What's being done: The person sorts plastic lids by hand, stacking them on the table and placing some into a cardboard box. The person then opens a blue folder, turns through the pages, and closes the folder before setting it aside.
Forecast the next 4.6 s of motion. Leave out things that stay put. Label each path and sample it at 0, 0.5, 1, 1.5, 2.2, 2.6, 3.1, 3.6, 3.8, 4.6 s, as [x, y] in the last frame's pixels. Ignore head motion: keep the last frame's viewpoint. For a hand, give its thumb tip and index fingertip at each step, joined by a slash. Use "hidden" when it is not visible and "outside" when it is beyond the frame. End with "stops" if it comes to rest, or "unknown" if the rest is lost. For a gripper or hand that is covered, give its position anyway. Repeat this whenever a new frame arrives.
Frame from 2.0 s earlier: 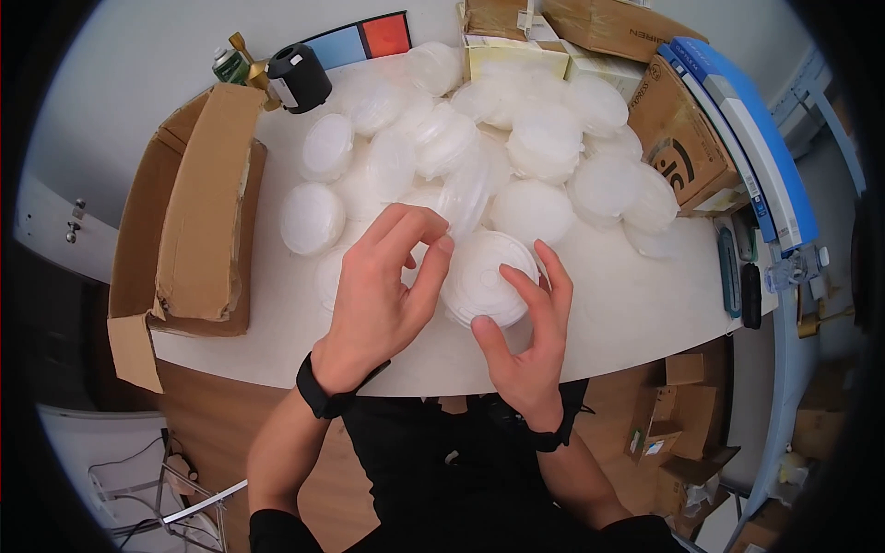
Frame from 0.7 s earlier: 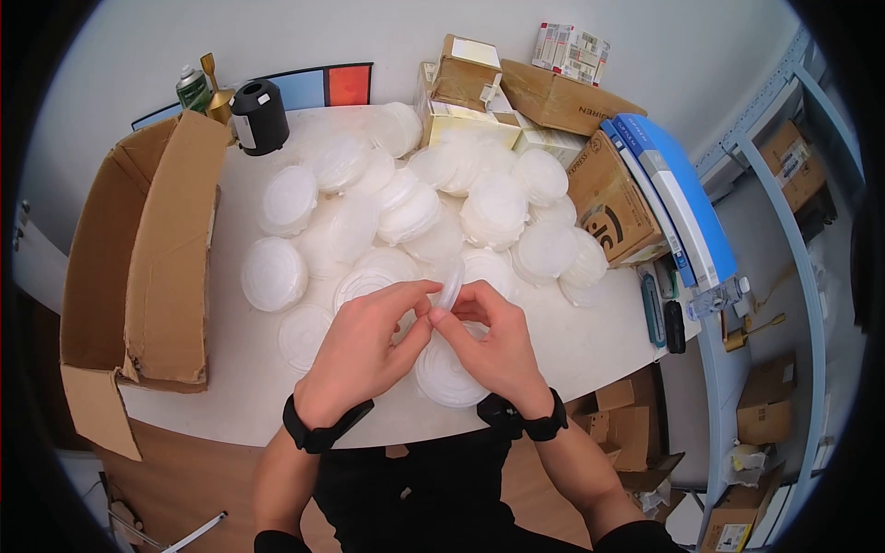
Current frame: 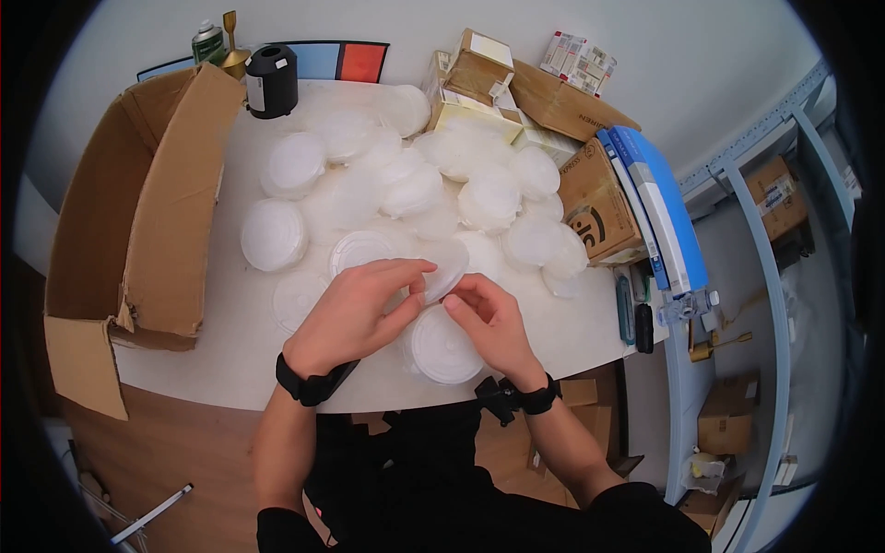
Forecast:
tall stack of plastic lids: [445, 346] [445, 346] [445, 346] [445, 346] [445, 346] [445, 346] [445, 346] [445, 346] [444, 335] [444, 327]
translucent plastic lid: [442, 271] [425, 262] [425, 257] [431, 263] [419, 256] [412, 262] [413, 271] [407, 276] [423, 282] [402, 274]
clear plastic lid: hidden hidden hidden hidden [458, 243] [483, 280] [453, 303] [450, 322] [448, 332] hidden
left hand: [416, 301]/[418, 293] [413, 299]/[407, 294] [416, 300]/[410, 294] [412, 295]/[406, 293] [405, 272]/[403, 269] [388, 269]/[385, 266] [376, 281]/[373, 278] [378, 289]/[373, 285] [395, 299]/[387, 296] [368, 301]/[364, 294]
right hand: [446, 305]/[442, 294] [437, 298]/[439, 284] [423, 297]/[431, 283] [414, 298]/[426, 280] [462, 268]/[467, 264] [468, 295]/[475, 268] [439, 304]/[444, 275] [442, 312]/[442, 283] [446, 330]/[451, 286] [426, 372]/[462, 310]

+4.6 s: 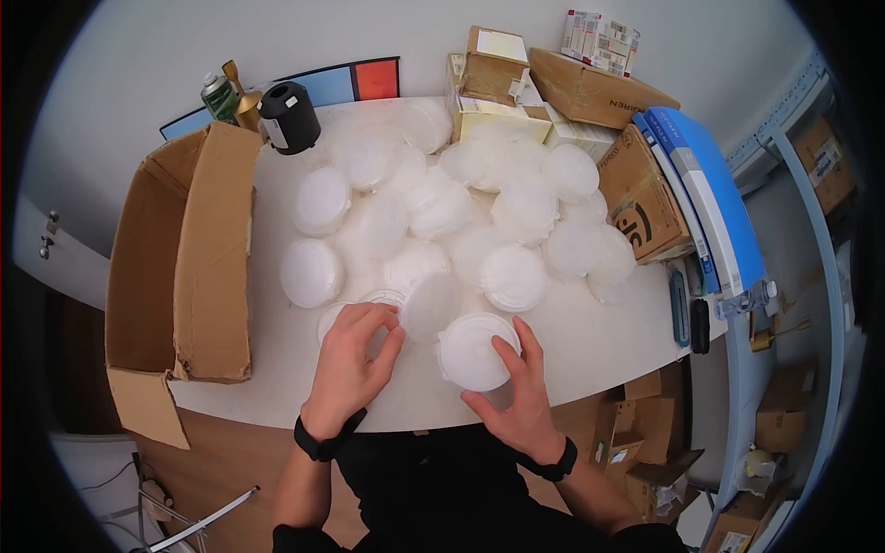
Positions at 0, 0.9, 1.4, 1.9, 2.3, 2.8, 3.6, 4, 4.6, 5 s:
translucent plastic lid: [430, 306] [437, 306] [386, 303] [390, 293] [397, 288] [381, 326] [381, 326] [381, 326] [377, 326] [391, 340]
left hand: [399, 334]/[395, 327] [407, 340]/[403, 335] [352, 326]/[349, 337] [398, 328]/[371, 300] [415, 315]/[393, 281] [492, 374]/[491, 322] [501, 378]/[503, 320] [499, 380]/[498, 312] [389, 358]/[369, 298] [413, 372]/[373, 299]
right hand: [462, 396]/[492, 337] [466, 388]/[494, 333] [467, 383]/[509, 325] [466, 382]/[514, 319] [466, 382]/[513, 321] [468, 381]/[514, 321] [473, 381]/[513, 326] [471, 382]/[508, 335] [476, 382]/[509, 336] unknown

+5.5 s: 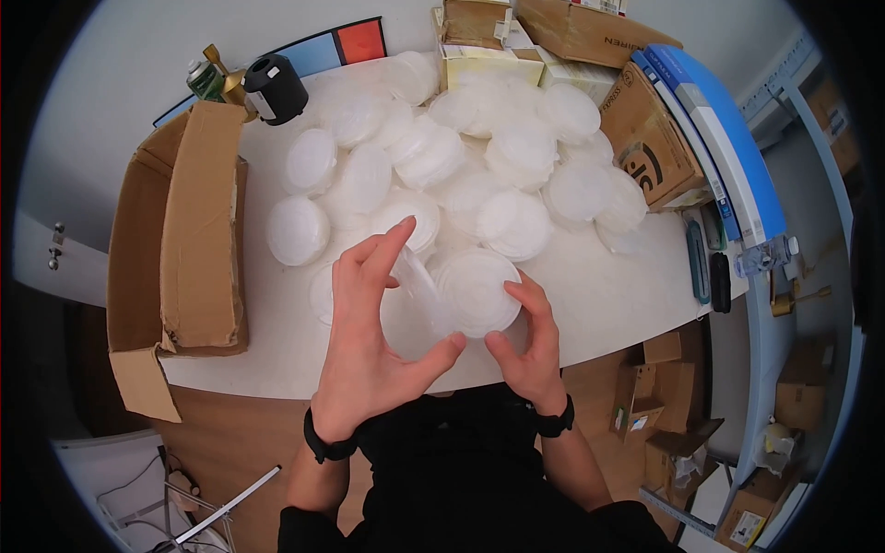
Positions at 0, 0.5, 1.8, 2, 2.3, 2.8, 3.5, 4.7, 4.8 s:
tall stack of plastic lids: [478, 293] [473, 298] [467, 296] [464, 296] [468, 295] [467, 296] [452, 305] [447, 301] [446, 300]
translucent plastic lid: [422, 288] [472, 292] hidden hidden hidden hidden hidden hidden hidden
single clear plastic lid: [326, 294] [326, 294] [326, 294] [326, 294] [337, 296] [336, 297] [448, 300] stops
left hand: [455, 338]/[414, 227] [494, 343]/[453, 278] [479, 341]/[452, 263] [464, 341]/[435, 264] [356, 321]/[333, 270] [353, 323]/[330, 262] [464, 342]/[458, 267] [463, 345]/[452, 255] [462, 345]/[450, 251]
right hand: [481, 335]/[504, 282] [478, 337]/[512, 273] [490, 334]/[501, 284] [485, 339]/[501, 285] [479, 345]/[512, 274] [475, 345]/[510, 276] [468, 345]/[487, 288] stops

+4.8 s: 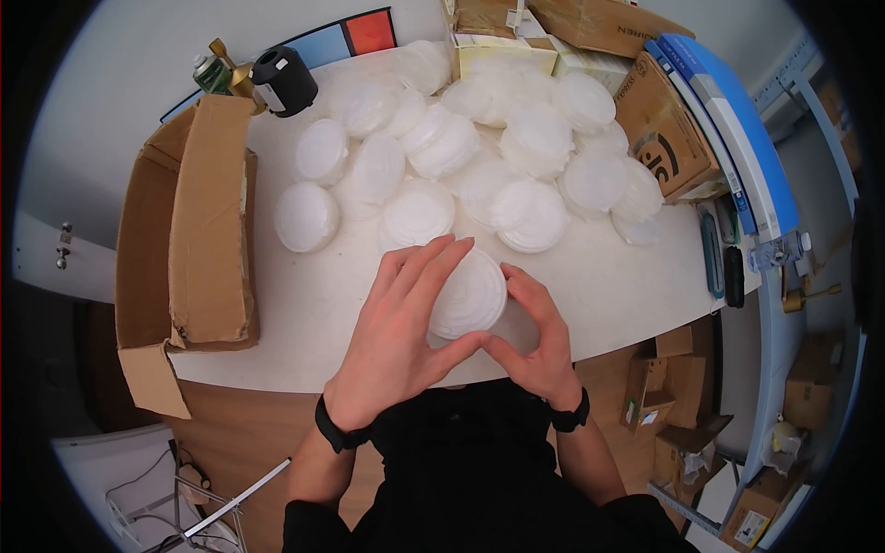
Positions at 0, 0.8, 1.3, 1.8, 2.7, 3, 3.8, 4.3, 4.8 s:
bunch of translucent lids: [419, 213] [420, 213] [407, 214] [412, 260] [461, 286] [459, 291] [462, 291] [464, 288] hidden
left hand: [479, 338]/[468, 242] [431, 251]/[431, 188] [415, 217]/[402, 182] [369, 219]/[381, 207] [479, 260]/[477, 241] [469, 249]/[471, 234] [461, 244]/[464, 235] [468, 247]/[471, 247] [443, 292]/[425, 264]

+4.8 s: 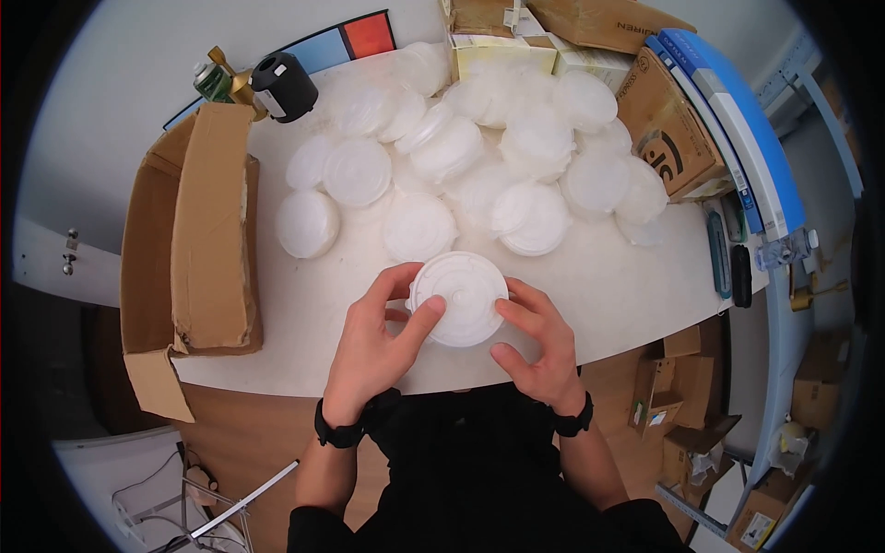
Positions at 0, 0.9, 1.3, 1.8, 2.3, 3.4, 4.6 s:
tall stack of plastic lids: [459, 299] [472, 313] [462, 323] [102, 266] [148, 202] [185, 194] hidden
left hand: [441, 297]/[424, 269] [468, 328]/[436, 283] [455, 338]/[428, 279] [87, 298]/[67, 240] [135, 192]/[141, 168] [195, 171]/[194, 169] [184, 168]/[191, 105]
right hand: [487, 347]/[496, 302] [502, 355]/[511, 302] [498, 356]/[510, 294] [497, 346]/[500, 302] [495, 341]/[496, 311] [494, 333]/[496, 311] [498, 326]/[496, 311]

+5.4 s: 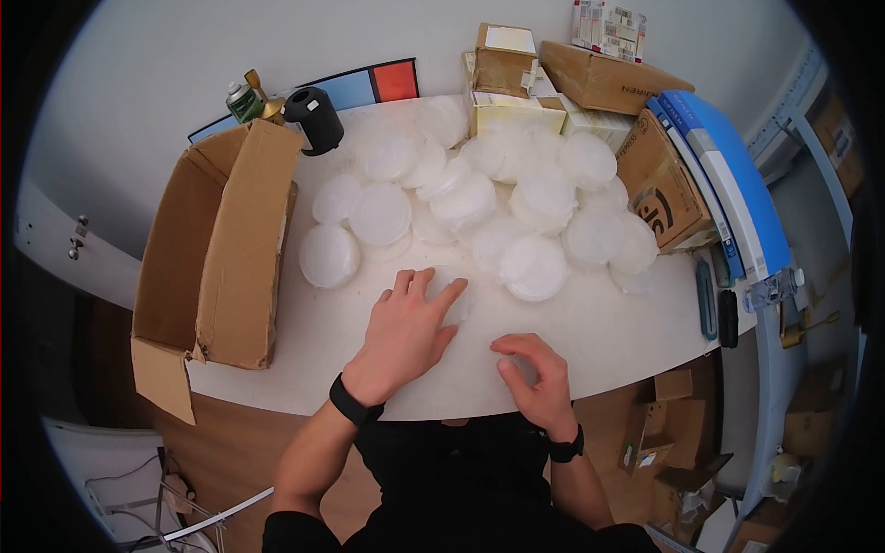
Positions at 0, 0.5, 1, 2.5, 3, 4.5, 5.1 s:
short stack of plastic lids: [440, 296] [451, 331] [453, 331] [464, 327] [464, 327] [441, 297] [450, 287]
small stack of white lids: [329, 256] [329, 256] [329, 256] [333, 253] [372, 285] [441, 287] [451, 278]
left hand: [449, 328]/[459, 282] [464, 354]/[448, 311] [460, 361]/[445, 321] [362, 269]/[337, 223] [388, 303]/[367, 246] [428, 332]/[448, 240] [438, 325]/[459, 242]
right hand: [499, 362]/[500, 346] [495, 363]/[496, 343] [494, 367]/[492, 342] [498, 361]/[500, 340] [500, 359]/[503, 340] [464, 266]/[456, 234] [519, 236]/[526, 210]

